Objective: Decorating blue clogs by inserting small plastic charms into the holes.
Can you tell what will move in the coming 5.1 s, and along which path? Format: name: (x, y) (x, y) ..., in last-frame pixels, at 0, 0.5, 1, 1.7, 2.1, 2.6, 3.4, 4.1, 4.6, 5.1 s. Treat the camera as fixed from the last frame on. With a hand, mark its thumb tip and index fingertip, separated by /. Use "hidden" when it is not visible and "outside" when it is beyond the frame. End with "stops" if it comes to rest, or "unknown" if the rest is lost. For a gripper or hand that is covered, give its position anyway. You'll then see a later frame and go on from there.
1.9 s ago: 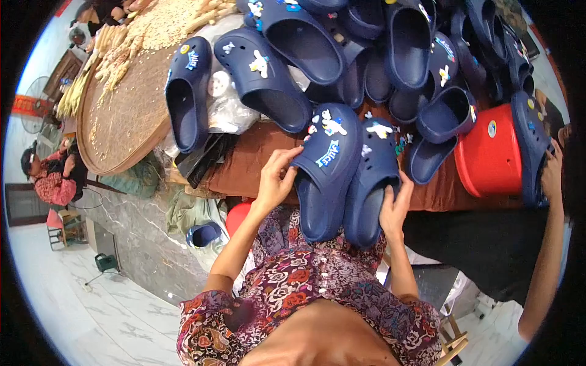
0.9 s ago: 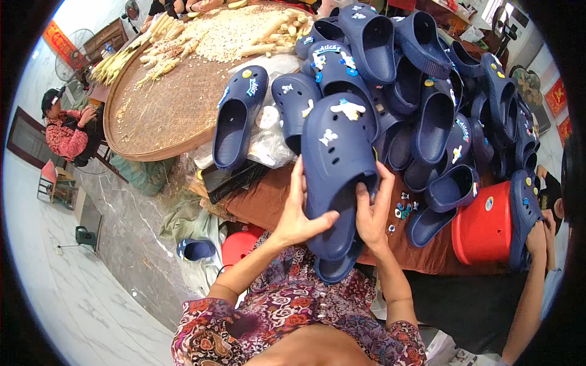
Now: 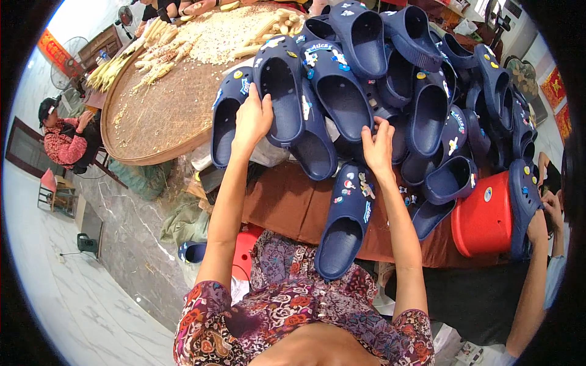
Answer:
navy clog with Alice banner and heart charm: (346, 220) (346, 220) (346, 220) (328, 215) (315, 226) (264, 221) (287, 207) (295, 209) stops
navy clog with yellow tag charm: (279, 91) (278, 97) (285, 122) stops
navy clog with Alice banner and blue flowers: (341, 90) (339, 106) (363, 161) (385, 217) (378, 222) (366, 224) (350, 224) (351, 224) stops
white and blue character charm: (340, 59) (340, 59) (340, 59) (340, 59) (340, 59) (340, 59) (340, 59) (377, 204) (378, 203) (386, 197)
left hand: (265, 96)/(246, 83) (257, 101)/(245, 72) (265, 112)/(251, 86) (310, 208)/(327, 190) (292, 221)/(316, 209) (236, 218)/(251, 200) (259, 199)/(271, 178) (281, 215)/(283, 197) (346, 237)/(356, 212) (345, 235)/(355, 210)
right hand: (361, 126)/(376, 117) (367, 136)/(372, 126) (401, 207)/(399, 189) (388, 268)/(396, 253) (376, 274)/(385, 260) (364, 274)/(377, 260) (338, 272)/(353, 259) (369, 207)/(381, 203) (378, 207)/(381, 202) (392, 194)/(395, 186)

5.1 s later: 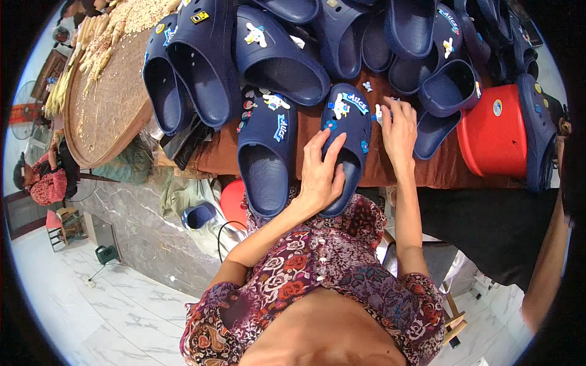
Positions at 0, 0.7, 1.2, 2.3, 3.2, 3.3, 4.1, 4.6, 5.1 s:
navy clog with Alice banner and heart charm: (267, 150) (267, 150) (267, 150) (274, 142) (278, 159) (278, 159) (281, 159) (285, 154) (286, 155)
white bunny charm with blue outfit: (339, 106) (348, 106) (388, 102) hidden hidden hidden hidden hidden hidden
left hand: (337, 165)/(342, 135) (340, 163)/(346, 136) (330, 169)/(334, 139) (275, 143)/(274, 137) (268, 153)/(262, 159) (266, 142)/(255, 131) (281, 131)/(268, 121) (284, 124)/(265, 120) (270, 111)/(267, 113)
right hand: (385, 108)/(387, 99) (335, 106)/(345, 100) (382, 94)/(389, 96) (320, 58)/(333, 46) (286, 115)/(274, 106) (283, 117)/(267, 110) (289, 119)/(287, 112) (388, 104)/(389, 98) (334, 112)/(335, 107)

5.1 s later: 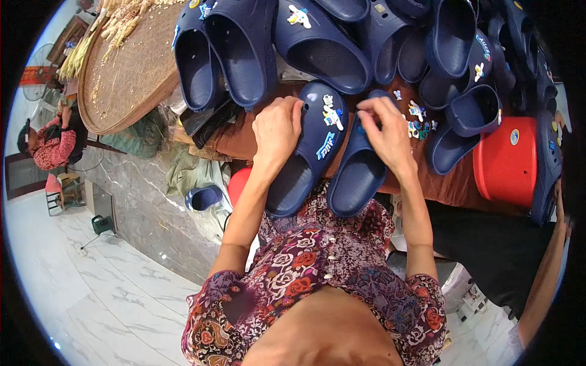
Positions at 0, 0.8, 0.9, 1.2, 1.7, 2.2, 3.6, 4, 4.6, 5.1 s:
navy clog with Alice banner and heart charm: (309, 148) (310, 147) (308, 146) (308, 147) (309, 147) (308, 147) (307, 147) (287, 143) (270, 146) (286, 171)
white long-eared bunny charm: (333, 117) (333, 117) (333, 117) (333, 117) (330, 114) (332, 114) (415, 114) hidden hidden hidden
left hand: (299, 103)/(295, 103) (291, 118)/(297, 110) (278, 122)/(283, 114) (284, 125)/(290, 119) (284, 128)/(293, 120) (282, 129)/(292, 121) (284, 151)/(283, 124) (259, 138)/(258, 122) (240, 146)/(243, 124) (250, 171)/(264, 149)
right hand: (363, 114)/(364, 108) (407, 111)/(410, 104) (415, 113)/(418, 106) (368, 109)/(368, 104) (332, 123)/(340, 110) (328, 123)/(341, 108) (415, 124)/(424, 118) (378, 114)/(386, 101) (341, 78)/(352, 62) (357, 106)/(365, 87)

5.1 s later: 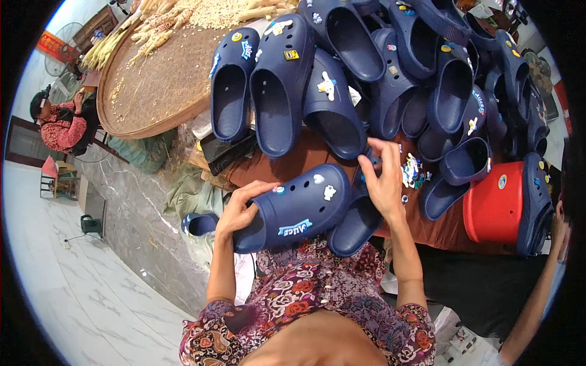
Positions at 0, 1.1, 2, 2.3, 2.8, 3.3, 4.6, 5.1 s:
navy clog with Alice banner and heart charm: (293, 209) (368, 12) (373, 12) stops
navy clog with small white charms: (443, 18) (443, 18) (443, 18) (437, 5) (476, 35) (477, 49) (428, 30) (425, 43)
navy clog with blue flowers and yellow square: (414, 41) (414, 41) (414, 41) (414, 41) (418, 34) (417, 30) (361, 139) (326, 186)
left hand: (261, 204)/(277, 186) outside (395, 80)/(405, 52) (414, 90)/(432, 67) (413, 80)/(423, 66) (413, 70)/(418, 64) (313, 220)/(325, 211) (281, 250)/(298, 244)
right hand: (363, 158)/(371, 141) (395, 201)/(396, 196) (444, 67)/(469, 50) (437, 40)/(455, 24) (470, 70)/(492, 72) (468, 91)/(486, 88) (437, 72)/(440, 48) (404, 142)/(405, 131)

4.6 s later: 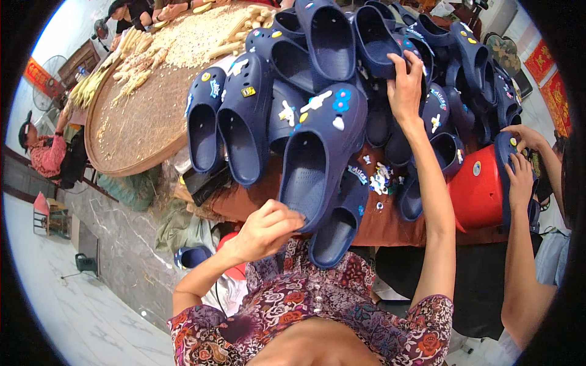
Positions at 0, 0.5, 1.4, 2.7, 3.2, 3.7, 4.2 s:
navy clog with Alice banner and blue flowers: (341, 220) (341, 220) (330, 213) stops
navy clog with small white charms: (377, 41) (376, 55) stops
navy clog with blue flowers and yellow square: (322, 154) (302, 203) (278, 207) (285, 208) stops
blue flower charm: (341, 106) (341, 106) (341, 106) (306, 197) (302, 197) hidden hidden
left hand: (292, 234)/(300, 224) (269, 268)/(283, 260) (290, 244)/(283, 220) (298, 218)/(299, 207) (294, 215)/(297, 202) (298, 208)/(298, 198) (301, 211)/(298, 200)
right hand: (393, 78)/(391, 55) (369, 150)/(368, 140) (343, 219)/(342, 198) (303, 197)/(314, 193) (303, 194)/(312, 191) (379, 177)/(380, 175) (332, 184)/(328, 172)

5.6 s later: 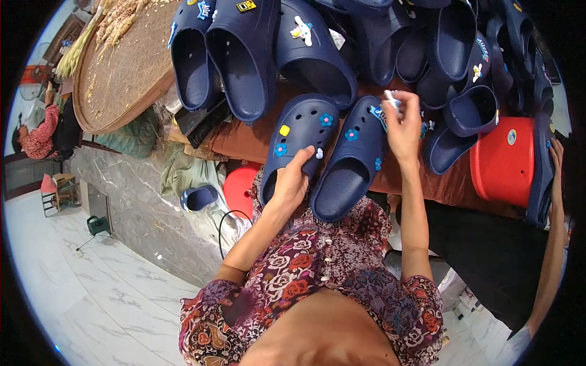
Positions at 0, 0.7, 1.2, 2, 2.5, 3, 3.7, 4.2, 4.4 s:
navy clog with blue flowers and yellow square: (299, 149) (270, 134) (272, 129) (261, 135) stops
navy clog with colorful round charms: (452, 35) (452, 35) (452, 35) (452, 35) (452, 35) (452, 35) (447, 27) (465, 52) (467, 96)
left hand: (310, 148)/(306, 137) (271, 133)/(272, 113) (258, 122)/(255, 141) (276, 149)/(258, 134) (348, 175)/(334, 137) (330, 167)/(328, 141) (329, 166)/(329, 140) (326, 163)/(325, 140) (319, 162)/(320, 143)
right hand: (385, 102)/(393, 96) (357, 145)/(359, 135) (353, 164)/(368, 145) (345, 204)/(366, 188) (344, 199)/(353, 186) (402, 148)/(407, 141) (458, 53)/(472, 43) (472, 75)/(484, 67) (464, 133)/(484, 116)

